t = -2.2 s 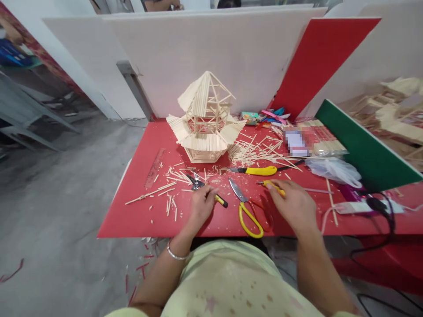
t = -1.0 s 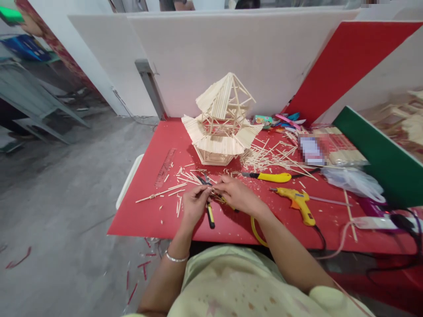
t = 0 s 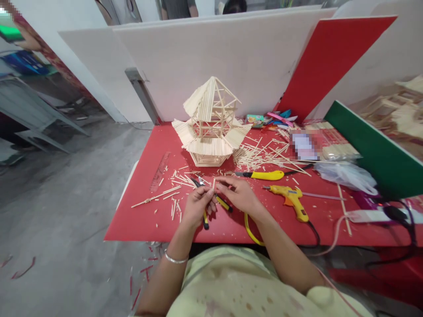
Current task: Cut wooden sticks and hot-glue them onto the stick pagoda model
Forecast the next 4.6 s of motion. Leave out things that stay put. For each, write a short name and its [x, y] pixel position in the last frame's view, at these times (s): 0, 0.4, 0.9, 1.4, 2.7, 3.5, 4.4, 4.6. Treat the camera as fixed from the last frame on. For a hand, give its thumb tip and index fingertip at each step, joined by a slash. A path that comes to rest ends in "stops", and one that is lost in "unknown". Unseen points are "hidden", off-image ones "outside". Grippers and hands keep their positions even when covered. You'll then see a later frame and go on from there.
short wooden stick: [213, 184] [210, 188] hidden hidden hidden [200, 174] [194, 116] [196, 116]
left hand: [214, 190]/[215, 193] [215, 193]/[215, 198] [169, 173]/[171, 173] [173, 172]/[174, 172] [170, 168]/[168, 170] [201, 176]/[201, 177] [197, 115]/[195, 119] [198, 115]/[195, 120]
right hand: [219, 185]/[213, 180] [212, 187]/[209, 189] [211, 180]/[211, 176] [208, 183]/[208, 182] [202, 182]/[202, 181] [203, 171]/[195, 170] [213, 139]/[205, 135] [215, 141]/[207, 136]

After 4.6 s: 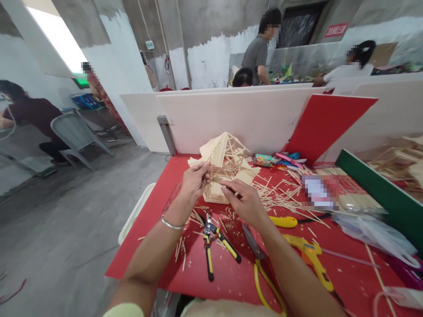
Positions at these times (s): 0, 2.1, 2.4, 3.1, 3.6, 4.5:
short wooden stick: [210, 163] hidden hidden hidden [203, 200] [240, 220]
left hand: [212, 163]/[209, 166] [165, 206]/[167, 206] unknown
right hand: [225, 189]/[218, 183] [201, 222]/[202, 224] [201, 223]/[201, 224] [203, 224]/[202, 225] [208, 208]/[202, 200] [268, 266]/[267, 253]

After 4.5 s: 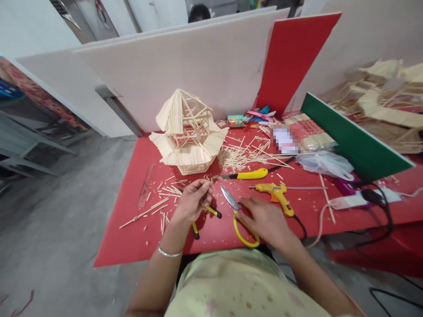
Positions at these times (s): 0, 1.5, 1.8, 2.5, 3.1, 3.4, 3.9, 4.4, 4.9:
scissors with yellow and red handles: [241, 217] [223, 220] [222, 219] [222, 217] [225, 219] [225, 217] [228, 214] [222, 216] [222, 216]
short wooden stick: [211, 182] [195, 198] [194, 198] [194, 198] [194, 204] [198, 199] [199, 194] [194, 198] [194, 199]
left hand: [209, 185]/[210, 185] [201, 199]/[199, 199] [200, 199]/[199, 198] [199, 200]/[198, 202] [199, 202]/[198, 205] [199, 203]/[200, 206] [194, 195]/[195, 195] [196, 199]/[195, 195] [200, 201]/[198, 198]
right hand: [242, 214]/[242, 203] [212, 222]/[214, 206] [214, 221]/[216, 202] [216, 220]/[216, 204] [213, 225]/[216, 203] [215, 223]/[217, 206] [218, 216]/[220, 199] stops

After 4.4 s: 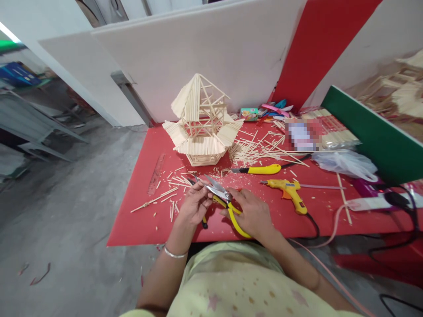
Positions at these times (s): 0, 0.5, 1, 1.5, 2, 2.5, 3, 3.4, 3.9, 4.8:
left hand: [209, 188]/[207, 184] [213, 190]/[211, 188] [210, 188]/[208, 185] [208, 187]/[207, 186] [209, 191]/[207, 190] [211, 190]/[210, 192] [210, 190]/[212, 189] [214, 193]/[212, 192] [213, 193]/[212, 194] [214, 193]/[215, 194]

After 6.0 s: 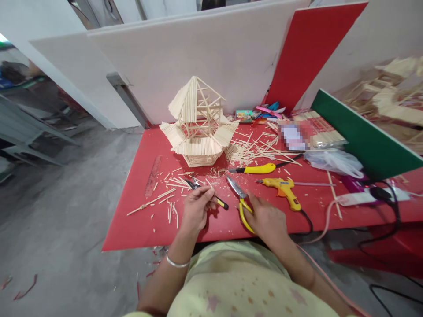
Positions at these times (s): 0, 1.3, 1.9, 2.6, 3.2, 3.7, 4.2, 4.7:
scissors with yellow and red handles: [245, 205] [245, 203] [244, 204] [242, 212] [242, 212] [237, 213] [244, 207] [246, 200]
short wooden stick: [210, 185] [218, 190] [216, 192] [212, 194] [214, 192] [213, 193] [214, 188] [209, 184]
left hand: [214, 190]/[212, 188] [222, 196]/[219, 192] [219, 195]/[217, 193] [215, 199]/[216, 196] [218, 195]/[215, 193] [220, 196]/[216, 195] [218, 194]/[216, 194] [211, 187]/[208, 182]
right hand: [245, 206]/[248, 194] [247, 205]/[247, 201] [240, 216]/[245, 189] [235, 215]/[236, 195] [234, 216]/[236, 195] [231, 213]/[232, 197] [239, 207]/[244, 191] unknown

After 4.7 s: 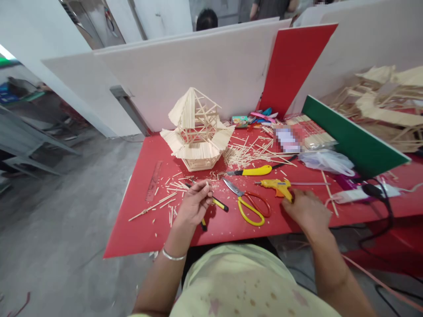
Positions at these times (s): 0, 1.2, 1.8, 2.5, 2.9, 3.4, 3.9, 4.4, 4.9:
yellow hot glue gun: hidden [203, 87] [188, 86] [188, 88] [187, 88] [186, 90] stops
short wooden stick: [208, 185] [179, 132] [177, 122] stops
left hand: [210, 188]/[208, 183] [180, 132]/[179, 136] [178, 124]/[176, 128] stops

